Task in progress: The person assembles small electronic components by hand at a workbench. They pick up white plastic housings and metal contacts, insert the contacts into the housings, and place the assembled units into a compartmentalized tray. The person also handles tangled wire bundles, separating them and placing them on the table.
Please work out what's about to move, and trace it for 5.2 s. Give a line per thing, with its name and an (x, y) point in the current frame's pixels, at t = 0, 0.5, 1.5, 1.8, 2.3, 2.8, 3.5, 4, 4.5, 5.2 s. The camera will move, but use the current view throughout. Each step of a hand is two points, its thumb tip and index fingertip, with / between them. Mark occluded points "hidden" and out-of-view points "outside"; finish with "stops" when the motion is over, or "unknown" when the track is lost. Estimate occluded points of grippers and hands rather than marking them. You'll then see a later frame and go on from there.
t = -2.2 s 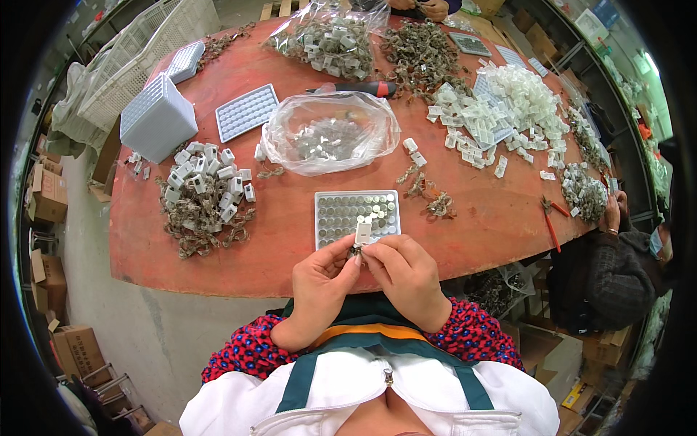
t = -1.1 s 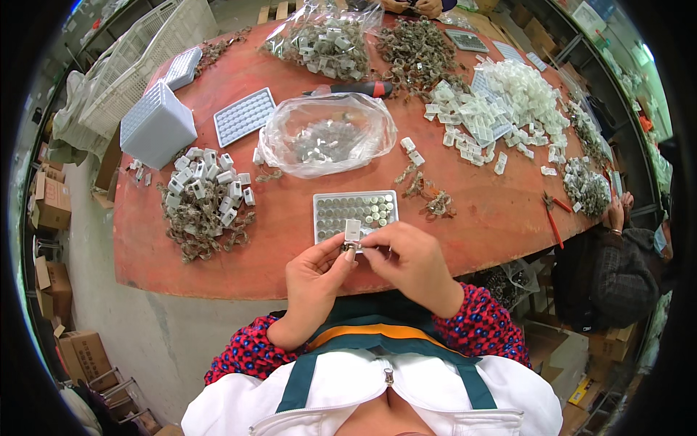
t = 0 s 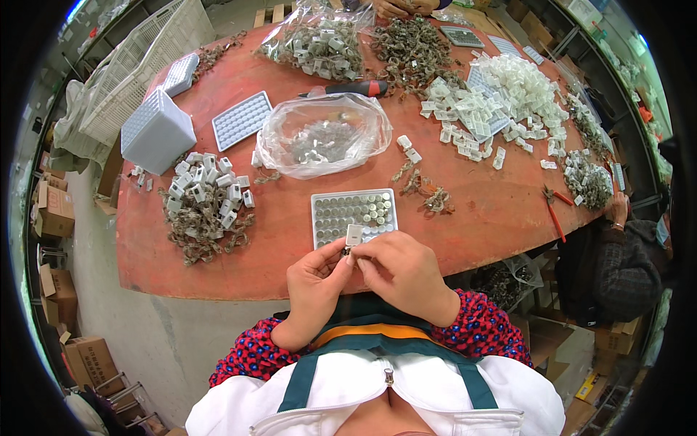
white plastic housing with coiled wire: (353, 239) (355, 243) (337, 247) (338, 239) (335, 237) (332, 240) (364, 258) (366, 262) stops
left hand: (349, 259)/(347, 236) (356, 255)/(355, 232) (338, 256)/(337, 233) (334, 249)/(334, 222) (330, 248)/(331, 219) (317, 241)/(329, 221) (347, 260)/(358, 241) (351, 262)/(362, 244) (346, 260)/(359, 242) (351, 263)/(361, 246)
right hand: (366, 258)/(365, 243) (364, 247)/(362, 231) (355, 261)/(347, 243) (331, 147)/(329, 138) (341, 130)/(336, 128) (348, 144)/(340, 134) (386, 266)/(378, 248) (387, 270)/(382, 251) (383, 268)/(379, 252) (379, 275)/(378, 260)

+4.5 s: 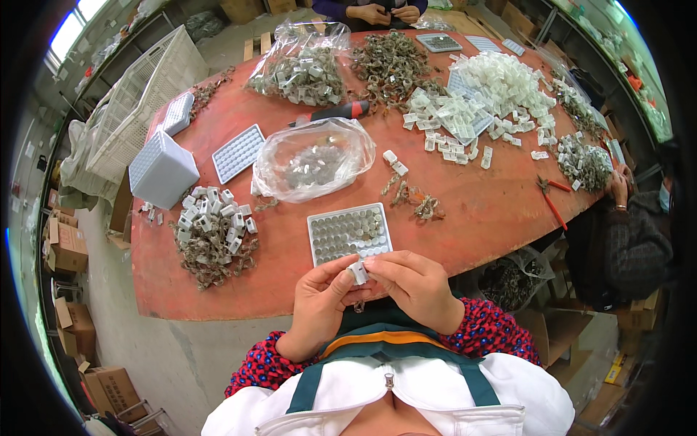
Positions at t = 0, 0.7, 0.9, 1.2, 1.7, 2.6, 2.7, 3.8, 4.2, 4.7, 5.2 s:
white plastic housing with coiled wire: (357, 272) (360, 277) (322, 259) (174, 221) hidden hidden hidden hidden hidden hidden hidden
tangled bunch of wire coils: (426, 209) (426, 209) (426, 209) (426, 209) (424, 208) (435, 196) (435, 195) (424, 189) (464, 219) (450, 217) (456, 222)
left hand: (343, 273)/(354, 255) (349, 275)/(357, 259) (309, 263)/(311, 242) (177, 225)/(167, 213) (253, 207)/(250, 188) (436, 201)/(435, 186) (434, 199)/(433, 186) (404, 174)/(413, 173) (422, 213)/(428, 185) (444, 211)/(442, 213) (446, 215)/(450, 209)
right hand: (378, 277)/(370, 262) (374, 284)/(370, 270) (399, 225)/(399, 212) (435, 182)/(437, 180) (444, 212)/(444, 203) (442, 209)/(436, 192) (440, 211)/(434, 196) (444, 218)/(446, 203) (457, 226)/(453, 209) (458, 218)/(453, 209) (461, 220)/(458, 212)

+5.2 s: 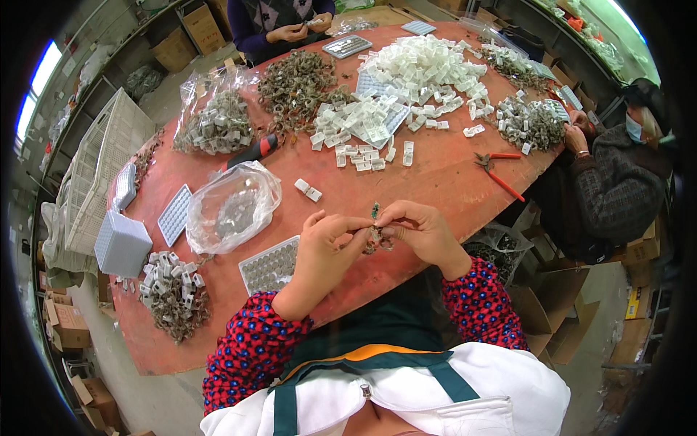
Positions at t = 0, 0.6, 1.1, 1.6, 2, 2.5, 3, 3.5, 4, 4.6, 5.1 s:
tangled bunch of wire coils: (377, 235) (374, 239) (378, 238) (381, 240) (388, 242) (379, 240) (368, 248) (364, 252) (371, 254) (359, 263) (356, 263)
small green circuit board: (376, 209) hidden hidden (383, 233) (385, 238) (380, 234) hidden hidden hidden hidden hidden
left hand: (365, 231)/(369, 223) (368, 236)/(369, 231) (366, 242)/(369, 235) (366, 237)/(366, 232) (370, 243)/(369, 236) (365, 242)/(368, 235) (358, 235)/(371, 226) (354, 232)/(366, 224) (365, 244)/(367, 240) stops
right hand: (384, 231)/(378, 224) (379, 239)/(378, 225) (370, 217)/(372, 221) (373, 218)/(370, 229) (372, 221)/(370, 231) (379, 217)/(376, 222) (379, 215)/(374, 225) (382, 220)/(375, 236) (382, 223)/(376, 241) (376, 237)/(365, 237) (375, 248)/(374, 236)

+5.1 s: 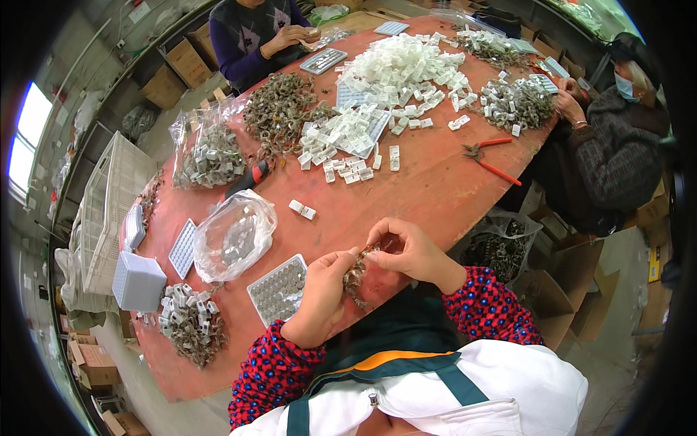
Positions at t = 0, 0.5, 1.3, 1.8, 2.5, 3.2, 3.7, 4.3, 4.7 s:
tangled bunch of wire coils: (356, 274) (354, 268) (360, 265) (363, 269) (363, 265) (362, 259) (361, 261) (364, 253) (369, 250)
left hand: (353, 247)/(362, 255) (345, 238)/(360, 239) (352, 237)/(359, 239) (352, 242)/(363, 245) (355, 244)/(359, 234) (353, 251)/(351, 241) (351, 244)/(349, 239) (357, 258)/(353, 249) (352, 260)/(354, 247)
right hand: (371, 258)/(369, 246) (380, 258)/(369, 252) (375, 244)/(372, 235) (376, 243)/(372, 237) (367, 254)/(356, 252) (377, 261)/(368, 226) (370, 261)/(374, 242) (377, 250)/(378, 239) (380, 251)/(383, 241)

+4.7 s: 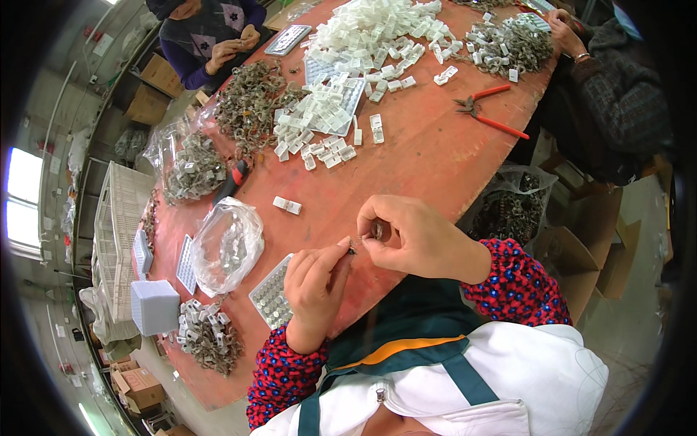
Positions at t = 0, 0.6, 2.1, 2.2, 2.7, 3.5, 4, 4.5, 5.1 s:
white hinged plastic housing: (286, 205) (286, 205) (286, 205) (286, 205) (286, 205) (286, 205) (286, 205) (292, 198) (290, 321)
tangled bunch of wire coils: (362, 240) (381, 239) (329, 239) stops
wire coil with small circuit board: hidden hidden (374, 285) (364, 296) (378, 285) (348, 300) (355, 285) (403, 271) (323, 341)
left hand: (344, 254)/(342, 241) (379, 261)/(375, 232) (342, 302)/(340, 287) (334, 297)/(333, 282) (314, 296)/(326, 284) (342, 303)/(337, 282) (347, 284)/(353, 270) (282, 198)/(284, 195) (301, 327)/(292, 305)
right hand: (369, 243)/(371, 232) (387, 248)/(377, 224) (363, 301)/(358, 289) (365, 299)/(362, 291) (372, 253)/(368, 259) (356, 305)/(345, 295) (369, 284)/(353, 278) (384, 251)/(380, 245) (314, 330)/(306, 323)

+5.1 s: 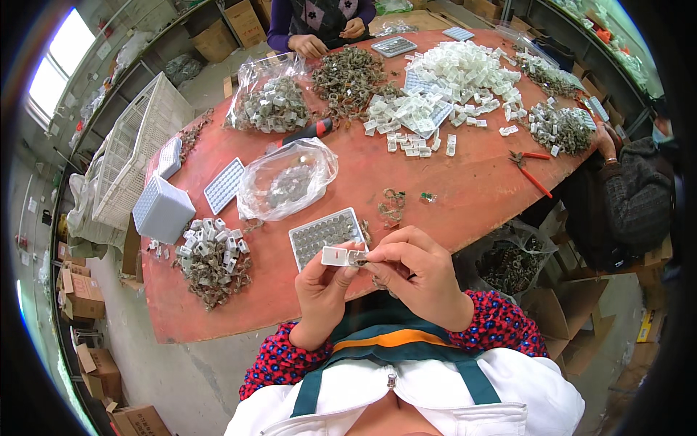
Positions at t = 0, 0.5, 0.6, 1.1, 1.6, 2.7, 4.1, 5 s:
white hinged plastic housing: (345, 257) (333, 265) (330, 266) (318, 266) (317, 262) (316, 273) (305, 277) (314, 274)
wire coil with small circuit board: (379, 279) (367, 290) (375, 280) (378, 277) (343, 278) hidden (324, 318) (320, 321)
left hand: (352, 266)/(351, 243) (344, 274)/(343, 254) (344, 276)/(342, 254) (332, 275)/(325, 253) (326, 270)/(326, 253) (328, 284)/(319, 264) (302, 288)/(311, 276) (319, 287)/(319, 273)
right hand: (373, 267)/(373, 256) (358, 277)/(353, 262) (357, 281)/(349, 265) (353, 284)/(354, 271) (349, 270)/(343, 281) (354, 281)/(354, 270) (348, 251)/(350, 247) (343, 267)/(340, 262)

